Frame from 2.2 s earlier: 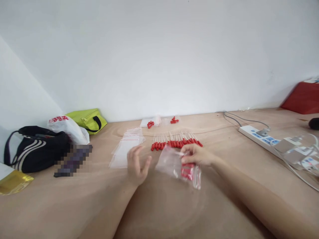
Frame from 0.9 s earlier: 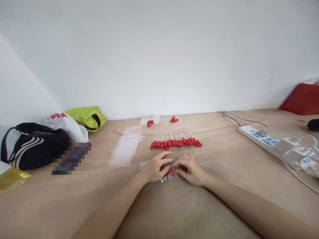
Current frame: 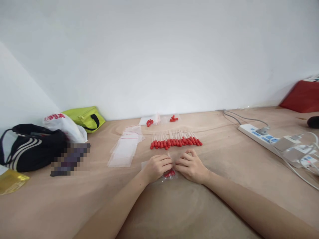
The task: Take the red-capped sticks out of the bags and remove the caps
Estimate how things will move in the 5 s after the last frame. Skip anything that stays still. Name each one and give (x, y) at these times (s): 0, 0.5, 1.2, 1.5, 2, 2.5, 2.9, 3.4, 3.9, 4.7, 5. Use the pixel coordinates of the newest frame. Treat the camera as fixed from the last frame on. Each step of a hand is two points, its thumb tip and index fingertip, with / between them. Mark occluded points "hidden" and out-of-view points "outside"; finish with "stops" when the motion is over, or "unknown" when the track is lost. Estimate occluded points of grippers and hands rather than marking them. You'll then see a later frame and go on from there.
bunch of red-capped droppers: (169, 174) (169, 175) (169, 169) (169, 169) (169, 169) (171, 169) (180, 163) (189, 154) (190, 130) (180, 137) (180, 139)
left hand: (171, 167)/(173, 170) (173, 169)/(172, 174) (162, 176)/(165, 160) (162, 175)/(164, 160) (162, 174)/(164, 160) (162, 174)/(164, 161) (162, 174)/(164, 161) (161, 174)/(164, 161) (161, 174)/(164, 162) stops
right hand: (178, 167)/(176, 171) (176, 170)/(178, 175) (178, 166)/(175, 166) (177, 172)/(172, 162) (174, 177)/(174, 167) (177, 176)/(176, 170) (181, 172)/(178, 162) (192, 156)/(189, 150) (192, 130)/(191, 126) (178, 136)/(177, 136) (178, 135)/(179, 136)

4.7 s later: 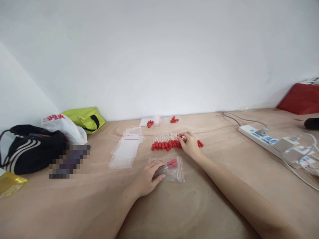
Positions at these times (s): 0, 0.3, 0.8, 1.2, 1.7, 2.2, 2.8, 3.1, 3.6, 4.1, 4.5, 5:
clear zip bag: (167, 170) (167, 170) (167, 170) (166, 169) (166, 168) (166, 168) (163, 168) (162, 169) (134, 147) (130, 152) (126, 155) (123, 157)
red-capped glass dropper: (170, 163) (170, 163) (170, 163) (171, 168) (180, 164) (203, 129) (194, 136) (196, 136) (195, 137) (197, 137) (199, 139) (199, 139)
left hand: (164, 176)/(166, 164) (164, 176)/(167, 165) (163, 176)/(166, 164) (164, 176)/(165, 163) (163, 176)/(165, 163) (163, 177)/(165, 165) (152, 161)/(151, 157) (151, 165)/(149, 156) (128, 151)/(127, 148) (133, 153)/(131, 150) (145, 159)/(142, 153) (145, 159)/(140, 151)
right hand: (179, 137)/(178, 137) (179, 135)/(180, 137) (181, 168)/(179, 167) (175, 173)/(178, 166) (180, 170)/(181, 165) (205, 130)/(206, 129) (195, 139)/(192, 137) (198, 135)/(195, 134) (195, 137)/(194, 137) (195, 137)/(195, 136) (200, 135)/(198, 141) (201, 136)/(199, 138)

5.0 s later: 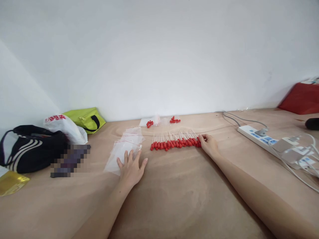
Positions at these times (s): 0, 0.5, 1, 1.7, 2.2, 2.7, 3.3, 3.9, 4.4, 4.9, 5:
red-capped glass dropper: (177, 121) (177, 121) (174, 120) (174, 135) hidden hidden hidden hidden hidden hidden hidden
red rubber cap: hidden hidden hidden hidden hidden hidden (172, 144) (161, 158) (165, 159) (165, 162) (165, 163)
left hand: (145, 159)/(139, 151) (143, 160)/(137, 152) (142, 162)/(137, 153) (143, 160)/(138, 152) (140, 154)/(134, 147) (161, 170)/(165, 161) (178, 146)/(178, 144) (156, 162)/(158, 157) (163, 165)/(165, 156) (166, 163)/(167, 166) (166, 163)/(166, 167)
right hand: (200, 136)/(199, 139) (183, 128)/(180, 125) (175, 128)/(175, 126) (173, 136)/(175, 133) (185, 162)/(186, 163) (184, 165)/(181, 163) (183, 165)/(178, 160) (183, 160)/(186, 147) (175, 160)/(172, 159) (174, 162)/(174, 163) (174, 162)/(175, 164)

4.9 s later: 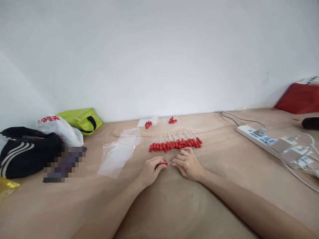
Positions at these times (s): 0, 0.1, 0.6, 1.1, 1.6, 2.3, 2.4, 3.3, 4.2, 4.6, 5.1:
red rubber cap: (164, 164) (164, 165) (163, 166) (145, 156) (143, 155) hidden hidden (143, 154) stops
clear glass dropper tube: (174, 163) (174, 164) (173, 165) (174, 156) (172, 158) stops
red rubber cap: hidden hidden hidden hidden (151, 148) (151, 148) (149, 148) (165, 167) (165, 171) (154, 169) (135, 153)
clear glass dropper tube: hidden hidden hidden hidden (151, 140) (152, 140) (151, 140) (175, 165) (174, 170) (180, 165) (164, 156)
left hand: (165, 165)/(166, 168) (165, 165)/(166, 169) (164, 166)/(165, 172) (147, 156)/(148, 154) (146, 155)/(143, 152) (153, 149)/(150, 147) (153, 147)/(150, 148) (162, 168)/(163, 167) (164, 171)/(165, 173) (155, 168)/(158, 169) (137, 153)/(136, 152)
right hand: (174, 163)/(173, 165) (174, 164)/(174, 166) (174, 165)/(175, 168) (180, 159)/(176, 157) (171, 161)/(171, 160) (168, 166)/(170, 157) (169, 164)/(170, 156) (175, 166)/(172, 164) (176, 170)/(176, 171) (183, 166)/(182, 167) (168, 160)/(163, 157)

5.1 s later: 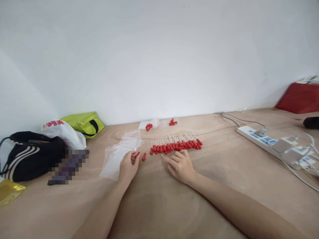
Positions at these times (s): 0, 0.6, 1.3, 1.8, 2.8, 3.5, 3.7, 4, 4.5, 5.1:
red rubber cap: hidden hidden (159, 150) (160, 164) (166, 174) (166, 176) (158, 173) (135, 153) (140, 157) hidden
clear glass dropper tube: hidden hidden (159, 141) (170, 156) (175, 172) (174, 174) (176, 171) (175, 157) (170, 160) (168, 162)
left hand: (139, 155)/(137, 154) (143, 157)/(142, 156) (162, 151)/(163, 149) (155, 171)/(160, 167) (167, 175)/(166, 176) (165, 176)/(167, 179) (157, 173)/(160, 175) (134, 155)/(135, 150) (138, 155)/(138, 155) (154, 157)/(154, 153)
right hand: (169, 162)/(164, 158) (159, 176)/(163, 163) (179, 168)/(178, 162) (179, 167)/(175, 154) (177, 172)/(176, 172) (178, 174)/(176, 175) (182, 172)/(179, 172) (182, 163)/(176, 158) (171, 162)/(169, 161) (165, 174)/(165, 156)

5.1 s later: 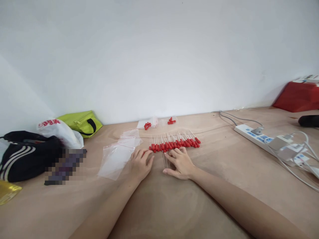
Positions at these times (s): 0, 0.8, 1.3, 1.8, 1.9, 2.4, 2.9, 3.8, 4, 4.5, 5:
red rubber cap: (149, 150) (149, 149) (158, 158) (163, 162) (162, 163) (163, 170) (132, 153) stops
clear glass dropper tube: (150, 141) (150, 141) (169, 149) (174, 162) (173, 163) (172, 170) (171, 158) (166, 162) stops
red-capped glass dropper: hidden hidden hidden hidden hidden hidden hidden hidden (173, 145) (172, 145) (169, 163)
left hand: (152, 156)/(152, 152) (150, 149)/(150, 149) (154, 161)/(157, 160) (159, 164)/(161, 162) (163, 166)/(163, 160) (165, 172)/(162, 174) (132, 154)/(134, 150) (161, 165)/(162, 154) (163, 166)/(163, 155) (162, 166)/(162, 155) (161, 166)/(163, 162)
right hand: (163, 173)/(164, 155) (179, 164)/(176, 162) (179, 164)/(175, 152) (176, 163)/(173, 162) (175, 164)/(172, 162) (176, 169)/(174, 170) (178, 162)/(173, 158) (161, 175)/(162, 160) (169, 155)/(169, 151) (173, 146)/(171, 146) (177, 162)/(173, 161)

